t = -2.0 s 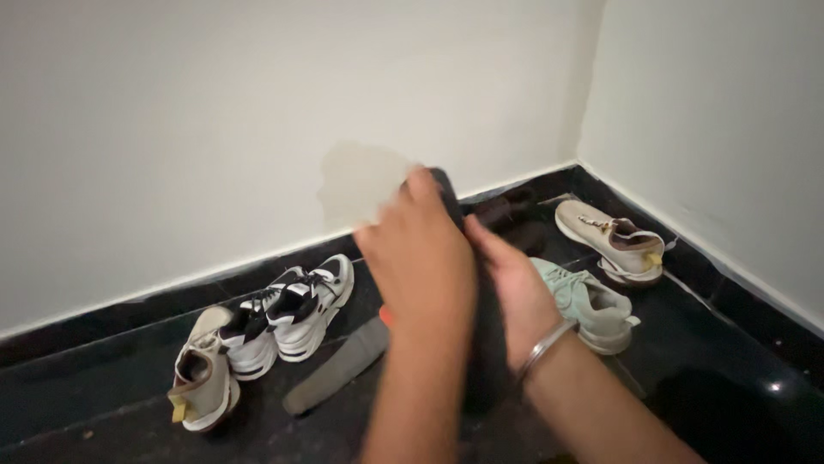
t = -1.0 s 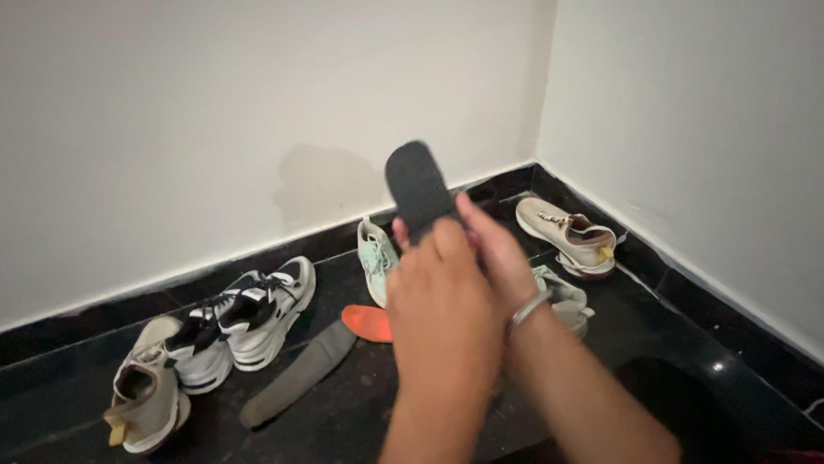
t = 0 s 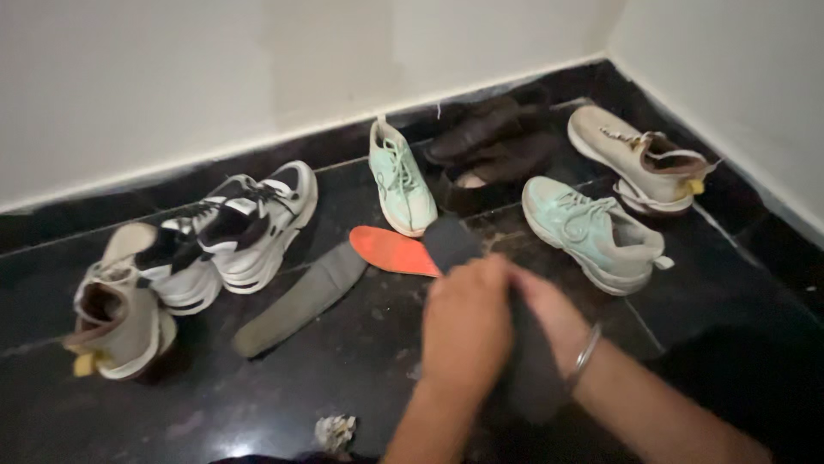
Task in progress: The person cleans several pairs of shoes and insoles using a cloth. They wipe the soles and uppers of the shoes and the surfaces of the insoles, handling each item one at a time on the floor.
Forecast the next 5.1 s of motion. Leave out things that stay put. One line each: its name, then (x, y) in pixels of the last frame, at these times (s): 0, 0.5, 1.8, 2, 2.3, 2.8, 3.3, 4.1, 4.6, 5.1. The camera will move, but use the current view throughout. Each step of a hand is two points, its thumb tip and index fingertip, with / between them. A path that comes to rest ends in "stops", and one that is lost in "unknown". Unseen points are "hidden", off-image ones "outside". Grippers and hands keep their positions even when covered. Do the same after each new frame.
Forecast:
orange insole with black underside: (507, 320) (504, 307) (506, 309) (501, 329) (463, 313) (489, 301) (481, 304) (480, 306) (478, 306) (488, 311)
small pink-purple cloth: (475, 219) (478, 262) (502, 283) (468, 262) (418, 245) (458, 264) (440, 281) (454, 281) (450, 285) hidden
left hand: (496, 282)/(494, 275) (475, 269)/(470, 268) (490, 288)/(492, 286) (453, 268)/(454, 262) (410, 249)/(409, 249) (446, 275)/(445, 272) (440, 287)/(435, 280) (454, 284)/(450, 282) (447, 292)/(444, 292) (472, 304)/(474, 294)
right hand: (499, 266)/(465, 283) (505, 261)/(478, 271) (501, 264)/(471, 290) (494, 285)/(472, 299) (466, 325)/(460, 315) (502, 334)/(488, 280) (504, 327)/(495, 282) stops

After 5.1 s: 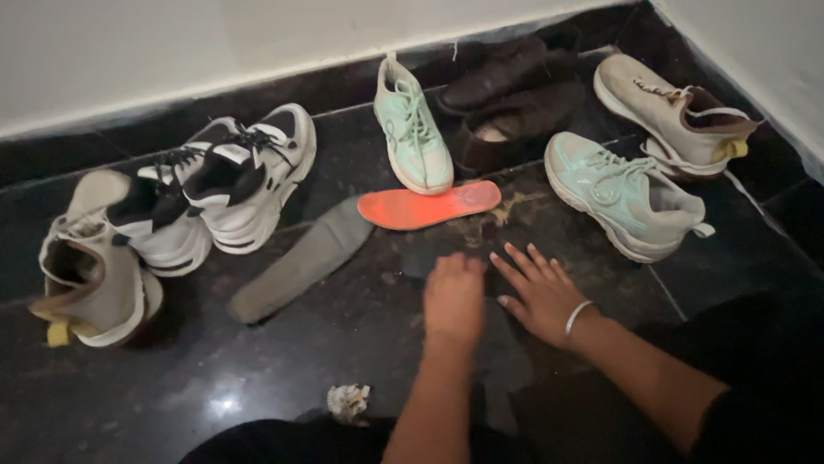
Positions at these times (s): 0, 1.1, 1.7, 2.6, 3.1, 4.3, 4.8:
orange insole with black underside: (491, 286) (498, 301) (451, 302) (464, 275) (449, 290) (473, 278) (463, 280)
small pink-purple cloth: hidden (483, 272) (442, 286) (495, 256) (454, 282) (519, 254) (477, 253)
left hand: (475, 280)/(477, 269) (469, 265)/(460, 267) (442, 318)/(426, 288) (451, 317)/(428, 280) (443, 318)/(427, 285) (446, 321)/(439, 308) (436, 313)/(436, 309)
right hand: (503, 301)/(496, 256) (483, 296)/(476, 246) (444, 296)/(445, 278) (502, 264)/(501, 255) (451, 281)/(448, 274) (517, 246)/(520, 255) (472, 258)/(474, 251)

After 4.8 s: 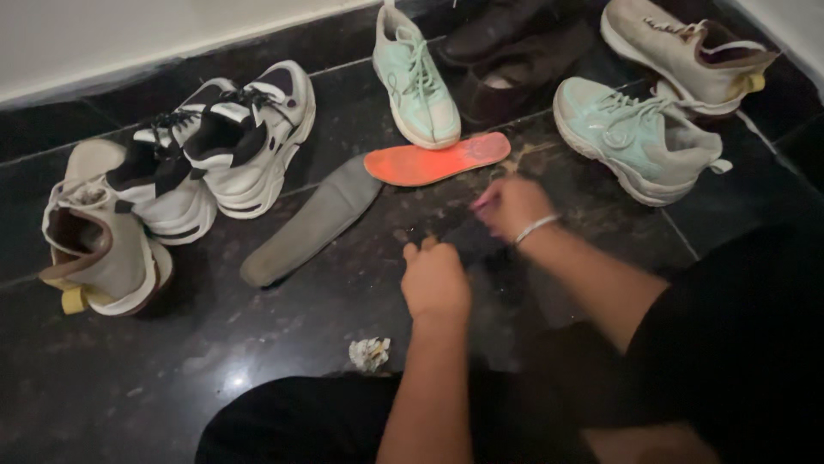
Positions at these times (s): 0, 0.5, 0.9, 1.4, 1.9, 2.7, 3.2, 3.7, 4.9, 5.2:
orange insole with black underside: (474, 235) (475, 234) (480, 230) (493, 223) (486, 228) (480, 236) (477, 234) (469, 240) (487, 226) (481, 224)
small pink-purple cloth: (485, 209) (451, 235) (531, 207) (466, 245) (564, 210) (499, 226) (522, 205) (480, 218) (539, 184) (514, 210)
left hand: (447, 270)/(447, 266) (454, 264)/(449, 261) (448, 265)/(447, 261) (452, 269)/(449, 263) (457, 277)/(449, 264) (450, 266)/(449, 250) (447, 274)/(436, 245) (440, 267)/(429, 241) (448, 270)/(431, 242) (460, 276)/(435, 248)
right hand: (481, 215)/(482, 207) (451, 236)/(449, 234) (530, 199)/(531, 201) (471, 250)/(464, 244) (571, 210)/(566, 204) (498, 236)/(500, 225) (519, 207)/(520, 201) (486, 217)/(480, 217) (538, 190)/(534, 184) (518, 216)/(511, 210)

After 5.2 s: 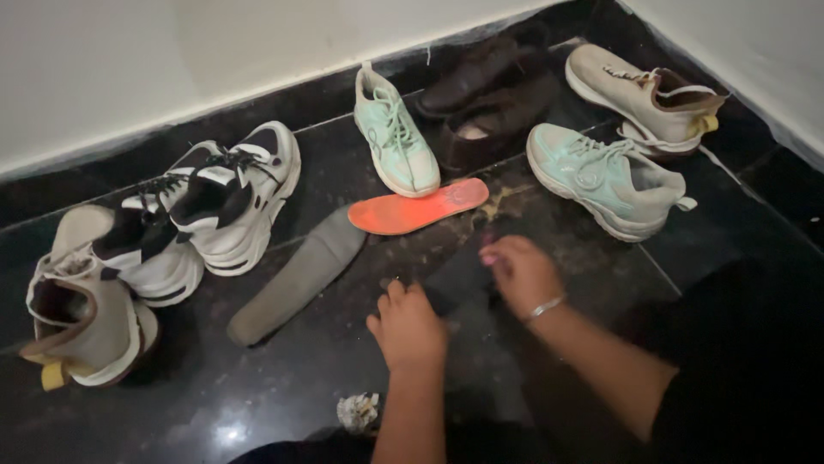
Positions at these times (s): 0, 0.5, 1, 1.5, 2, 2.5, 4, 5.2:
orange insole with black underside: (461, 273) (463, 277) (459, 272) (479, 276) (479, 266) (474, 274) (470, 261) (467, 248)
small pink-purple cloth: (492, 256) (498, 270) (450, 273) (525, 225) (432, 291) (526, 237) (428, 276) (550, 256)
left hand: (443, 325)/(418, 298) (448, 336)/(416, 293) (444, 316)/(423, 295) (441, 323)/(422, 291) (440, 306)/(425, 298) (453, 329)/(424, 302) (424, 291)/(409, 273) (432, 294)/(423, 298)
right hand: (497, 263)/(489, 257) (500, 276)/(492, 270) (449, 273)/(445, 271) (528, 228)/(521, 226) (445, 294)/(432, 284) (530, 240)/(520, 237) (429, 277)/(422, 271) (552, 248)/(545, 244)

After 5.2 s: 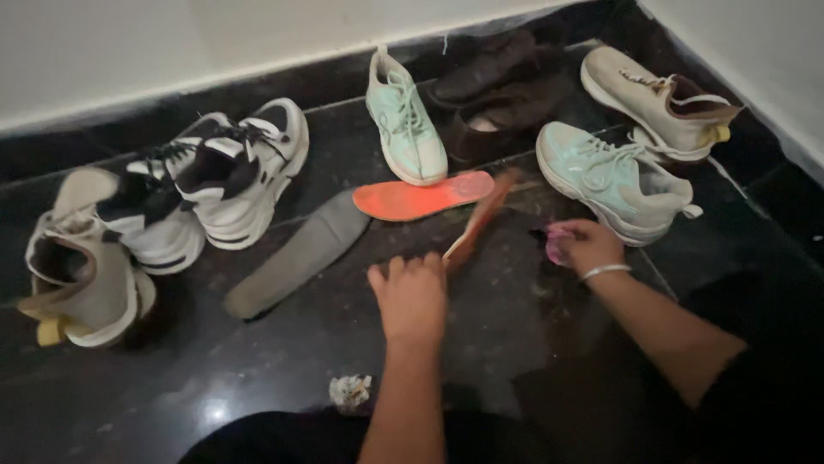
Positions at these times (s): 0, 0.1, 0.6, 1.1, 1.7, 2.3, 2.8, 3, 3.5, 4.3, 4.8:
orange insole with black underside: (474, 228) (469, 239) (473, 234) (471, 249) (488, 240) (482, 239) (488, 238) (478, 251) (476, 250) (486, 241) (483, 242)
small pink-purple cloth: (556, 244) (561, 243) (463, 255) (488, 213) (460, 266) (475, 247) (467, 262) (500, 229) (503, 227) (515, 209) (504, 223)
left hand: (436, 271)/(426, 275) (433, 278)/(430, 279) (461, 286)/(459, 278) (458, 290)/(453, 288) (462, 284)/(442, 256) (458, 271)/(424, 232) (469, 281)/(436, 239) (467, 283)/(431, 242) (456, 284)/(437, 239) (457, 271)/(435, 233) (461, 274)/(433, 232)
right hand: (558, 236)/(551, 231) (561, 228)/(556, 221) (473, 262)/(461, 254) (489, 219)/(485, 211) (468, 267)/(462, 257) (476, 248)/(479, 245) (476, 254)/(471, 252) (501, 229)/(501, 224) (507, 226)/(505, 221) (513, 209)/(511, 202) (510, 231)/(510, 233)

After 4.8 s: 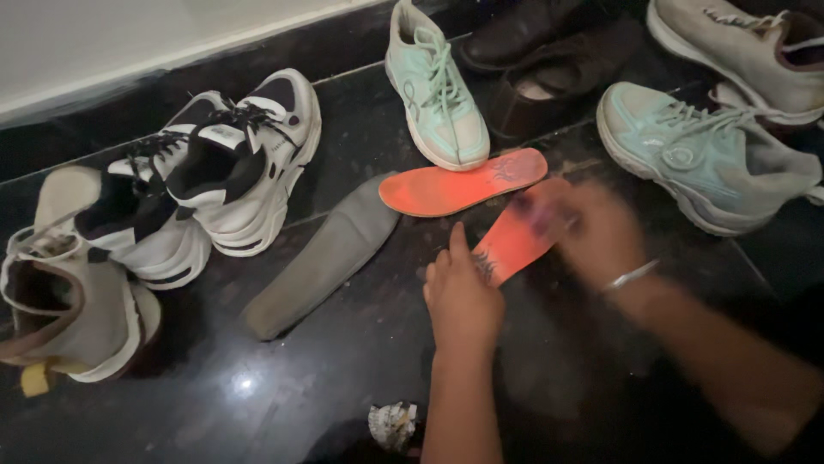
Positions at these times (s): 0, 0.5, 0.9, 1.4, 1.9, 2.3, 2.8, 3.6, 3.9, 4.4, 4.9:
orange insole with black underside: (516, 238) (513, 240) (515, 236) (514, 273) (532, 268) (520, 268) (521, 257) (517, 256) (510, 255) (540, 230) (565, 228)
small pink-purple cloth: (541, 214) (526, 201) (514, 240) (503, 245) (500, 253) (479, 241) (452, 225) (506, 239) (530, 239) (533, 227) (581, 211)
left hand: (489, 277)/(455, 226) (492, 277)/(458, 230) (494, 279)/(457, 223) (511, 258)/(492, 216) (507, 269)/(504, 261) (463, 252)/(458, 253) (465, 243)/(458, 238) (520, 258)/(510, 241) (533, 264)/(530, 248) (540, 219)/(525, 221) (587, 211)/(577, 201)
right hand: (549, 224)/(548, 225) (521, 198)/(517, 197) (512, 236)/(507, 233) (518, 247)/(500, 223) (584, 282)/(560, 252) (582, 283)/(558, 251) (576, 283)/(558, 249) (569, 277)/(553, 243) (574, 263)/(561, 223) (575, 203)/(562, 212) (627, 174)/(580, 194)

